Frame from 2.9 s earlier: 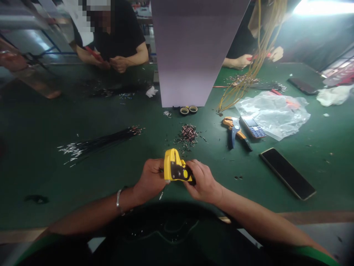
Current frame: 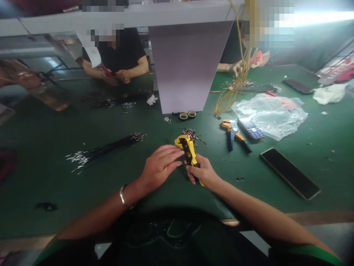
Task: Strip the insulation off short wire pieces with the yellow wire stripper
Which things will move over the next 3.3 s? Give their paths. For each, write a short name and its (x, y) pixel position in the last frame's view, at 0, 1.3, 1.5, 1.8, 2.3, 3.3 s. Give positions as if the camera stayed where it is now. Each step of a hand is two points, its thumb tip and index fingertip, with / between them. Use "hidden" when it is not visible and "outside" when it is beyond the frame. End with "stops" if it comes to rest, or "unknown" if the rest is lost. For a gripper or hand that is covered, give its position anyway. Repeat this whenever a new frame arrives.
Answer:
yellow wire stripper: (190, 154) (180, 159) (185, 152) (189, 153) (194, 152) (192, 153)
short black wire piece: hidden (167, 159) (166, 158) (161, 147) (154, 140) (167, 151)
left hand: (180, 163)/(185, 154) (173, 157)/(175, 158) (173, 156)/(173, 158) (164, 144)/(166, 146) (157, 141)/(158, 139) (171, 151)/(172, 150)
right hand: (186, 168)/(188, 163) (182, 172)/(181, 169) (185, 167)/(185, 165) (185, 168)/(185, 162) (190, 169)/(186, 157) (192, 173)/(185, 158)

